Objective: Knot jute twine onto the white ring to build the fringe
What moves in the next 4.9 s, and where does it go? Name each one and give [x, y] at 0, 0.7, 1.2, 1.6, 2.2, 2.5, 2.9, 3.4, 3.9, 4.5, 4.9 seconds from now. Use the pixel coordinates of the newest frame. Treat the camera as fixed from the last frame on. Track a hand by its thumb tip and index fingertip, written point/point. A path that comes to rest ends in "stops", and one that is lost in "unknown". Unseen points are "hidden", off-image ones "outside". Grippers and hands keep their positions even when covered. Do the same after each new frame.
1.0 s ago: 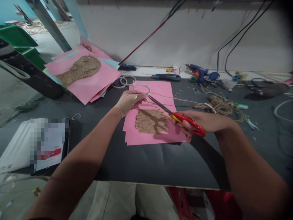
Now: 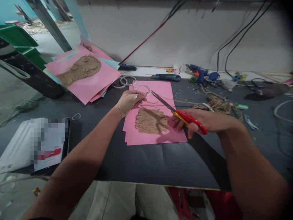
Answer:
scissors with red and yellow handles: [173, 110] [170, 110] [168, 111] [167, 111] [166, 110] [166, 110] [166, 110] [169, 105] [174, 100] [161, 122] [160, 121]
right hand: [184, 131]/[170, 124] [174, 129]/[170, 121] [169, 130]/[169, 120] [168, 129]/[168, 121] [165, 120]/[170, 122] [165, 120]/[169, 121] [165, 121]/[170, 121] [165, 116]/[173, 118] [168, 111]/[171, 108] [168, 126]/[166, 123] [166, 127]/[168, 125]

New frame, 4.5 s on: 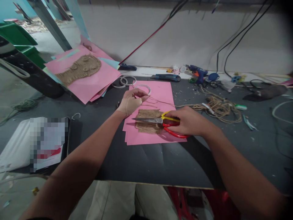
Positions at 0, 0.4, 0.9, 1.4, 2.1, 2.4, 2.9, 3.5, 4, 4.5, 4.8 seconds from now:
jute twine strand: [151, 97] [149, 97] [148, 96] [145, 96] [147, 93] [149, 94] [148, 96] [150, 97] [152, 97] [147, 94] [142, 91]
left hand: [148, 97]/[147, 97] [148, 96]/[146, 94] [146, 92]/[145, 93] [141, 88]/[140, 87] [142, 87]/[140, 87] [146, 90]/[144, 92] [146, 92]/[144, 93] [147, 89]/[144, 90] [154, 95]/[150, 95] [143, 86]/[141, 88] [137, 82]/[134, 84]
right hand: [168, 126]/[166, 123] [166, 127]/[168, 125] [167, 112]/[166, 113] [165, 112]/[164, 108] [168, 108]/[167, 105] [167, 109]/[166, 106] [166, 111]/[165, 108] [165, 113]/[161, 108] [158, 119]/[152, 114] [159, 117]/[156, 108] [160, 115]/[158, 106]

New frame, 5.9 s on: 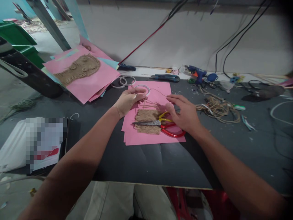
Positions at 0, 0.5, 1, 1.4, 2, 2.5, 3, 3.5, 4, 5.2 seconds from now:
jute twine strand: [150, 91] [150, 94] [151, 101] [152, 98] [145, 87] [139, 84] [135, 83] [140, 87] [144, 89] [157, 107]
left hand: [146, 94]/[145, 92] [148, 99]/[148, 93] [149, 99]/[148, 97] [147, 97]/[146, 96] [137, 87]/[135, 87] [130, 83]/[129, 83] [128, 81]/[126, 83] [133, 82]/[132, 84] [139, 87]/[138, 88] [156, 104]/[156, 102]
right hand: [167, 105]/[164, 99] [164, 111]/[159, 107] [163, 112]/[157, 109] [167, 107]/[164, 108] [188, 99]/[190, 97] [191, 103]/[197, 95] [193, 104]/[203, 95] [190, 100]/[191, 104] [182, 98]/[181, 100] [162, 110]/[162, 106]

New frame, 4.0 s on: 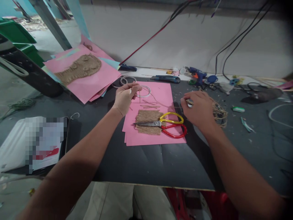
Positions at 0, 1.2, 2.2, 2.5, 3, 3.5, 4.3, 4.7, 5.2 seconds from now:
jute twine strand: [146, 89] [159, 107] [159, 111] [160, 111] [157, 108] [154, 104] [153, 104] [153, 102] [156, 103]
left hand: [141, 87]/[140, 88] [158, 105]/[158, 103] [161, 111]/[161, 111] [161, 113]/[160, 112] [159, 103]/[156, 105] [157, 97]/[152, 104] [156, 96]/[152, 102] [154, 94]/[150, 99] [156, 97]/[152, 102]
right hand: [183, 99]/[182, 101] [164, 110]/[163, 107] [161, 114]/[159, 116] [160, 114]/[159, 118] [159, 114]/[158, 116] [159, 114]/[157, 111] [157, 119]/[151, 113] [159, 115]/[157, 114] [158, 115]/[164, 106]

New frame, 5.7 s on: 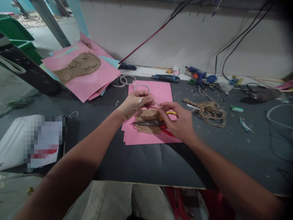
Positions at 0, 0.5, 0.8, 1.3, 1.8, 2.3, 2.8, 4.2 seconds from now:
jute twine strand: [157, 105] [156, 104] [157, 101] [158, 101] [158, 105] [159, 108] [159, 109] [159, 95]
left hand: [156, 97]/[152, 102] [155, 97]/[151, 101] [154, 97]/[152, 101] [155, 98]/[153, 100] [158, 107]/[156, 102] [159, 109]/[158, 108] [158, 109]/[157, 109] [143, 97]/[142, 98]
right hand: [161, 111]/[160, 105] [162, 110]/[161, 108] [165, 107]/[164, 105] [166, 105]/[165, 105] [165, 107]/[163, 106] [162, 109]/[160, 108] [162, 109]/[161, 109] [194, 96]/[193, 97]

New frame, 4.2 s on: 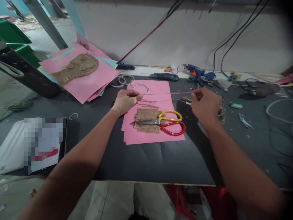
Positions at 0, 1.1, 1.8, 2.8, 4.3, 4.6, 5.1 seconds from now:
scissors with red and yellow handles: [159, 122] [159, 122] [166, 101] [161, 111] stops
jute twine strand: [158, 94] [146, 96] [144, 94] [147, 95] stops
right hand: [192, 94]/[192, 95] [170, 125]/[166, 120] [167, 106]/[164, 114] [165, 111]/[163, 127] [158, 116]/[163, 128] stops

